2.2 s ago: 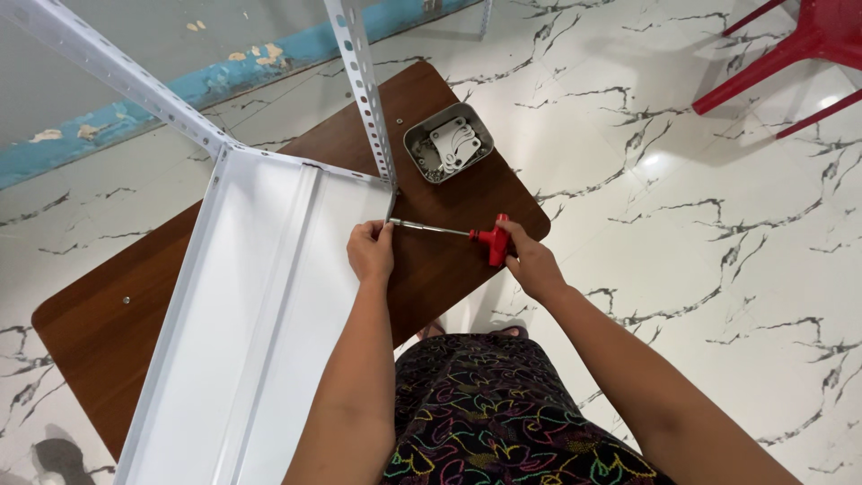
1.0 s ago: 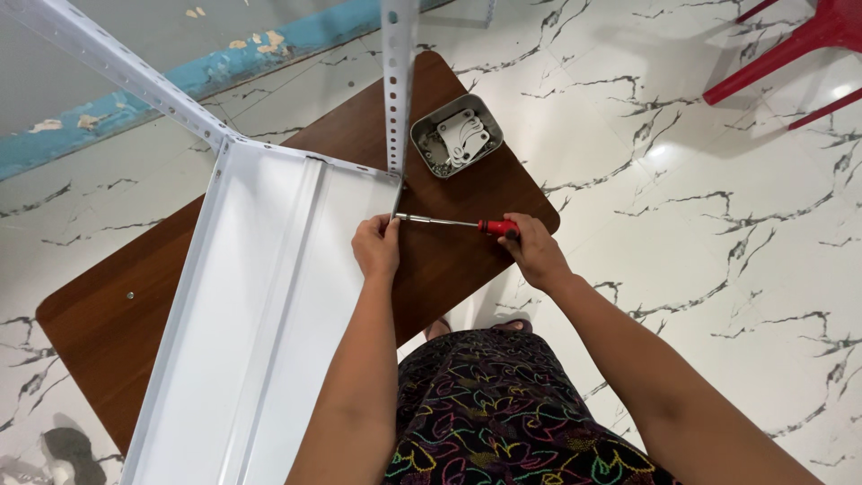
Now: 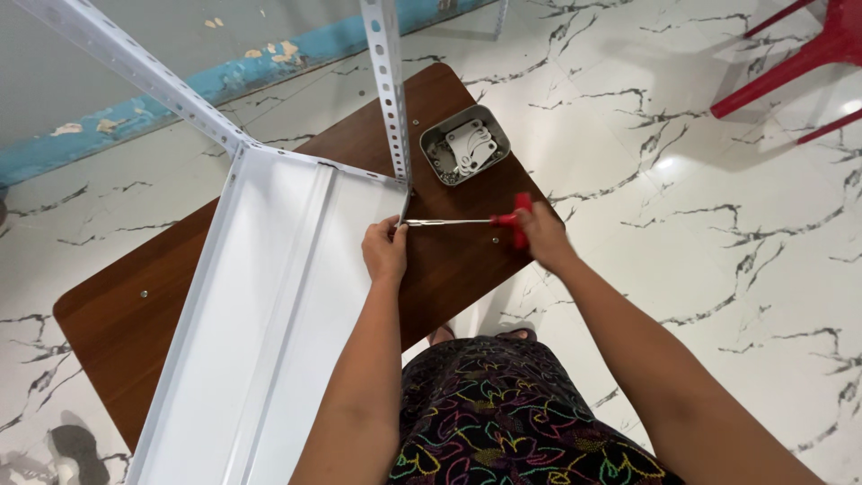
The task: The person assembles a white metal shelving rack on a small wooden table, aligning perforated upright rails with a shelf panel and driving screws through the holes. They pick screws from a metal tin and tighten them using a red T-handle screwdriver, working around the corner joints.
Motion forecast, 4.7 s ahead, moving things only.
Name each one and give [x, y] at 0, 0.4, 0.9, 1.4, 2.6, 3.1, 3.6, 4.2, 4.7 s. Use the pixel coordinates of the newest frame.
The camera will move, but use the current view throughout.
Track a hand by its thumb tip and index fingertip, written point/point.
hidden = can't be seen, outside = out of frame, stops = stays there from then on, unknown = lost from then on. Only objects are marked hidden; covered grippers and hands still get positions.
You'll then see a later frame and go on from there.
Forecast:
red T-handle screwdriver: [493, 220] [514, 228] [489, 224] stops
white metal shelf with perforated rails: [267, 317] [267, 317] [267, 317] [267, 317] [267, 317] [267, 317] [241, 280] [242, 232] [233, 214]
white corner bracket: hidden hidden hidden hidden [449, 156] [420, 179] [374, 162] [381, 193] [375, 222]
left hand: [404, 225]/[400, 220] [407, 226]/[401, 221] [485, 200]/[476, 189] [494, 133]/[476, 129] [452, 161]/[449, 174] [400, 183]/[406, 205] [350, 169]/[355, 201] [357, 198]/[354, 228] [355, 223]/[345, 248]
right hand: [523, 208]/[528, 215] [543, 217]/[540, 226] [569, 207]/[565, 201] [674, 98]/[663, 98] [439, 53]/[419, 60] [322, 100]/[289, 84] [241, 117]/[223, 105] [256, 98]/[236, 91] [279, 101]/[260, 93]

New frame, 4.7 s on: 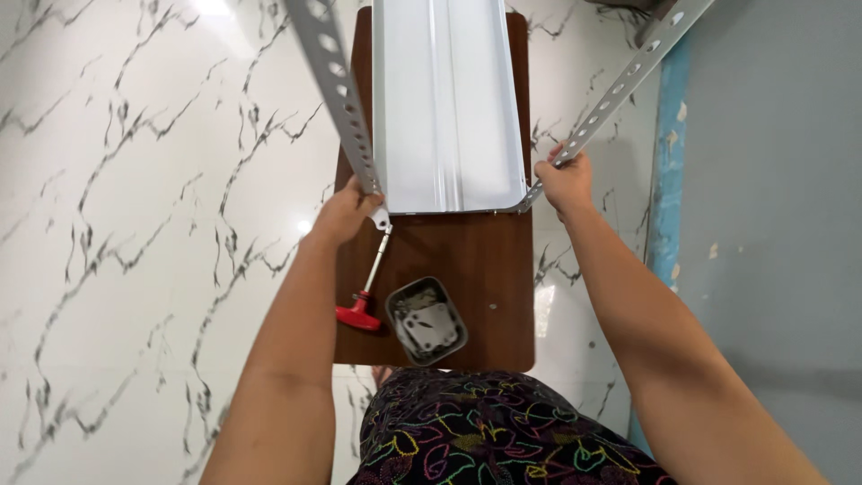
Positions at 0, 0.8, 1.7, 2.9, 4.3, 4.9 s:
white metal shelf with perforated rails: [444, 94] [438, 113] [411, 128] stops
white corner bracket: [380, 217] [379, 230] [428, 263] hidden hidden hidden
left hand: [379, 196]/[368, 182] [378, 210]/[366, 198] [378, 257]/[359, 243] [371, 218]/[369, 204] [375, 218]/[371, 204] [376, 233]/[372, 215]
right hand: [539, 167]/[552, 151] [534, 185]/[554, 177] [432, 257]/[439, 237] [411, 252]/[411, 249] [396, 240]/[391, 234] [387, 232]/[384, 222]

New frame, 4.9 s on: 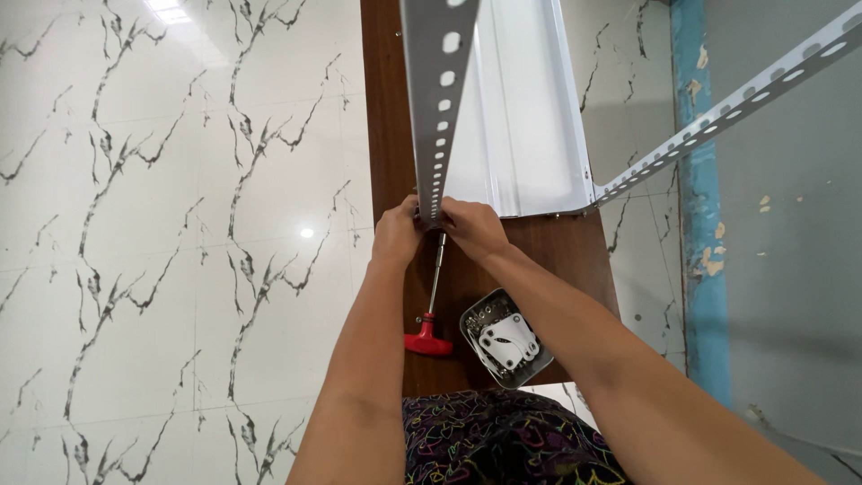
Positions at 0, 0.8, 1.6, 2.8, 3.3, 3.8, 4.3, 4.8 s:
right hand: [441, 220]/[438, 210] [450, 221]/[445, 219] [448, 217]/[443, 220] [489, 315]/[488, 315] [493, 320]/[494, 320] [484, 313]/[478, 308] [451, 201]/[449, 195] [434, 213]/[432, 205]

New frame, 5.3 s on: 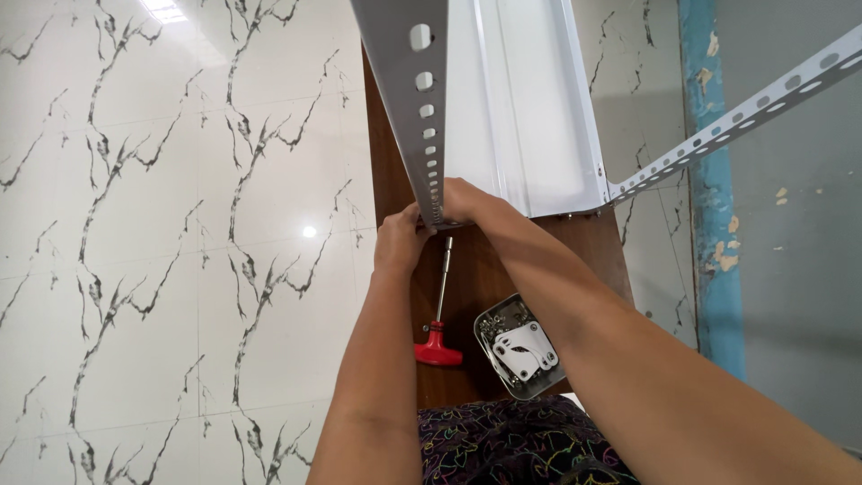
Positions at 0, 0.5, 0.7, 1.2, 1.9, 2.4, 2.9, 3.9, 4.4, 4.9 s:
metal tin of hardware: [521, 346] [521, 346] [521, 346] [521, 346] [521, 346] [521, 346] [521, 346] [521, 346] [537, 359] [553, 348]
left hand: [432, 231]/[428, 205] [430, 231]/[427, 205] [430, 230]/[426, 204] [430, 230]/[428, 207] [433, 250]/[436, 221] [433, 248]/[433, 222] [433, 247]/[434, 225] [433, 243]/[434, 215] [431, 258]/[433, 236] [426, 260]/[426, 241]
right hand: [429, 220]/[429, 211] [431, 223]/[426, 213] [443, 221]/[435, 217] [442, 229]/[436, 225] [445, 235]/[439, 222] [448, 241]/[443, 233] [440, 239]/[438, 232] [497, 237]/[498, 226] [573, 343]/[574, 334] [564, 317]/[559, 310]

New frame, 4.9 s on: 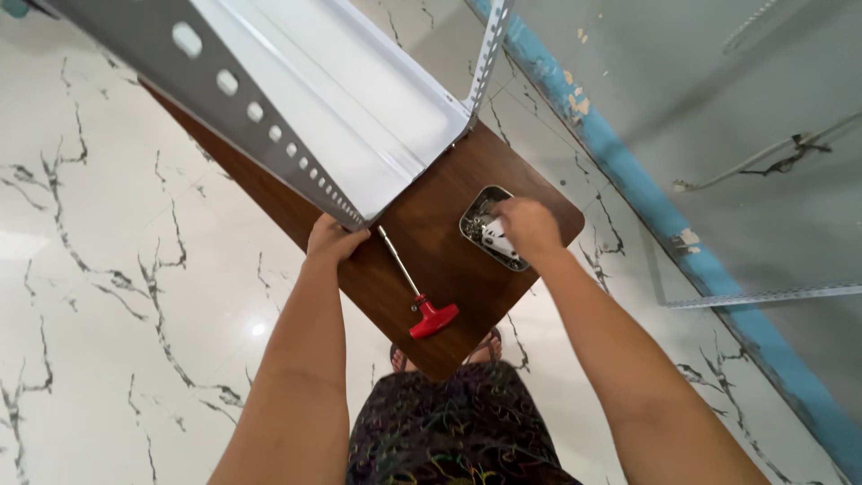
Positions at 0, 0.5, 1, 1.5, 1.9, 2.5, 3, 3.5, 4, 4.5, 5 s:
small metal nut: hidden hidden hidden hidden hidden [417, 230] [400, 230] [382, 229] [378, 223] stops
right hand: [503, 216]/[496, 213] [483, 218]/[483, 223] [484, 223]/[479, 217] [480, 223]/[483, 215] [421, 265]/[412, 256] [419, 237]/[417, 230] [413, 235]/[407, 232] [388, 233]/[387, 225] [379, 226]/[386, 217] [377, 224]/[384, 214] [386, 224]/[393, 217]

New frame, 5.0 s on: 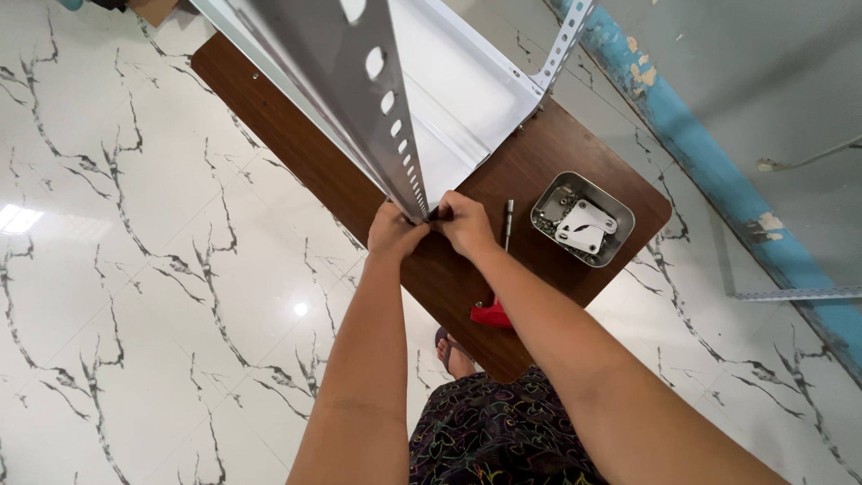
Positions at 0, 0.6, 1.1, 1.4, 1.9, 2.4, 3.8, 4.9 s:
red T-handle screwdriver: [501, 290] [501, 290] [501, 290] [501, 290] [501, 290] [501, 290] [533, 327] [502, 277]
small metal nut: [434, 220] [434, 215] [429, 215] hidden hidden hidden hidden [416, 231]
right hand: [437, 224]/[444, 216] [436, 215]/[455, 211] [434, 215]/[454, 211] [439, 212]/[437, 197] [434, 228]/[428, 201] [432, 219]/[431, 205] [527, 344]/[522, 325] [514, 285]/[524, 258]

